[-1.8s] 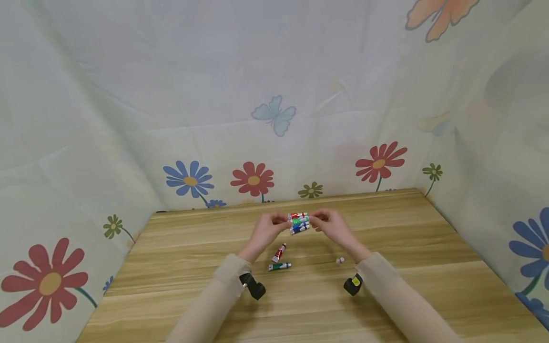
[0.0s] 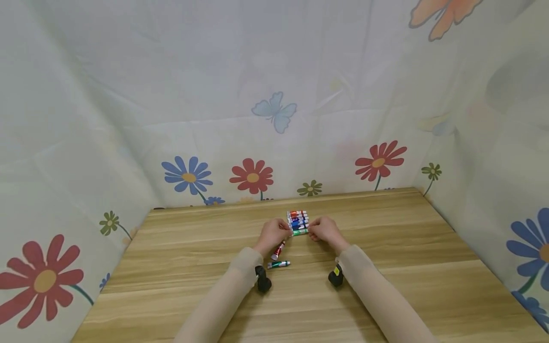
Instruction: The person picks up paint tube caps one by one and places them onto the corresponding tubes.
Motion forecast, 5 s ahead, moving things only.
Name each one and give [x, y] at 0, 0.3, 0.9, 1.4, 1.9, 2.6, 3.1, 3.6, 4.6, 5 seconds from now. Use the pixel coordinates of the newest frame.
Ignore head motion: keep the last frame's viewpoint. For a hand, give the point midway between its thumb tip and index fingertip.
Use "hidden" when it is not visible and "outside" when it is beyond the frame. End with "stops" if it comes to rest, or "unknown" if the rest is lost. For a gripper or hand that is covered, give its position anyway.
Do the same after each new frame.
left hand: [286, 230] [285, 230] [284, 230] [270, 230] [239, 232] [220, 241] [224, 245] [236, 249] [266, 258] [271, 261]
right hand: [302, 228] [302, 228] [304, 228] [320, 227] [341, 228] [364, 233] [358, 245] [342, 255] [332, 260] [332, 259]

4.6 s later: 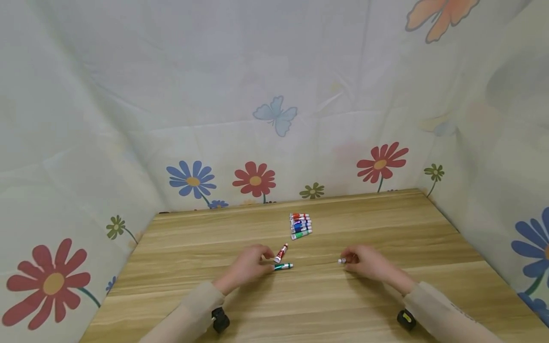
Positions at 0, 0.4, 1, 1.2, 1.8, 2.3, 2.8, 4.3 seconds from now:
dark green paint tube: [281, 267] [282, 266] [283, 266] [283, 266] [282, 261] [277, 242] [272, 216] [290, 224]
small white cap: [344, 260] [344, 260] [343, 260] [344, 260] [347, 256] [346, 235] [347, 207] [319, 223]
left hand: [269, 260] [274, 263] [276, 265] [277, 265] [275, 263] [270, 245] [266, 220] [284, 226]
right hand: [335, 261] [335, 261] [334, 259] [334, 259] [337, 256] [337, 235] [338, 208] [308, 221]

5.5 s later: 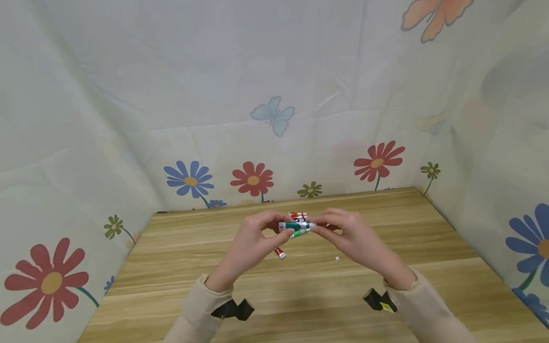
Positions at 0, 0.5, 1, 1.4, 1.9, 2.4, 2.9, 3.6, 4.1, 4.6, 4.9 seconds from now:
left hand: [287, 227] [288, 227] [282, 221] [284, 224] [286, 227] [285, 224] [289, 228] [288, 223] [284, 216] [287, 222] [288, 226]

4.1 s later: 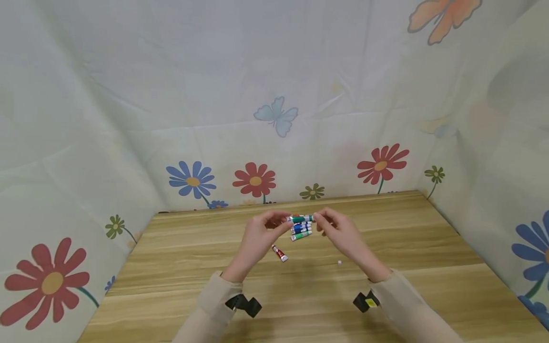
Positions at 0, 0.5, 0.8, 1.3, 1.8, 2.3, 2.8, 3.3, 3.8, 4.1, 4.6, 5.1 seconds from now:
dark green paint tube: [300, 219] [301, 225] [303, 229] [302, 235] stops
left hand: [287, 218] [289, 224] [291, 229] [290, 235] [291, 239] [290, 238] [289, 238] [284, 237] [266, 235] [264, 238] [270, 244] [274, 249]
right hand: [307, 217] [306, 220] [307, 224] [308, 231] [308, 237] [307, 238] [308, 236] [311, 237] [328, 232] [333, 234] [333, 243] [330, 253]

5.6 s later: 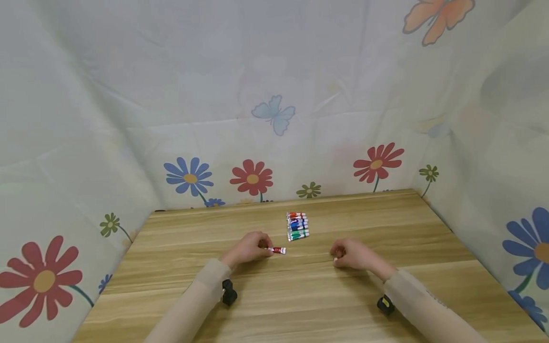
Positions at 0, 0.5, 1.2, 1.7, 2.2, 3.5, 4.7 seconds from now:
red paint tube: [276, 250] [273, 246] [263, 217] [256, 208] [255, 206] [279, 226] [276, 227]
small white cap: [335, 259] [335, 259] [337, 249] [336, 245] [336, 228] [304, 222] [295, 231]
left hand: [268, 248] [265, 243] [257, 215] [251, 207] [253, 206] [285, 225] [286, 231]
right hand: [325, 257] [327, 259] [328, 250] [328, 245] [326, 227] [298, 220] [291, 230]

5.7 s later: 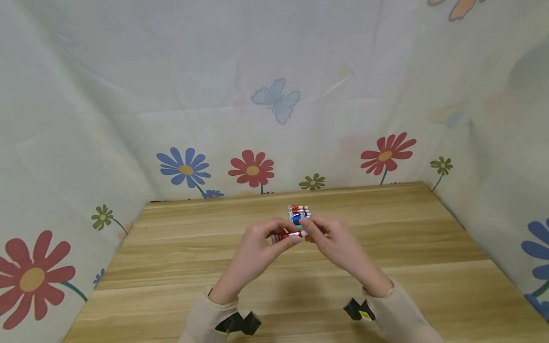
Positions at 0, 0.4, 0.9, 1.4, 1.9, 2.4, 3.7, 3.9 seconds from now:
red paint tube: [285, 236] [285, 234] [283, 235] [285, 234] [283, 233] [285, 235] [300, 229] [301, 232]
right hand: [295, 226] [298, 228] [295, 229] [295, 226] [293, 232] [295, 233] [308, 226] [309, 229]

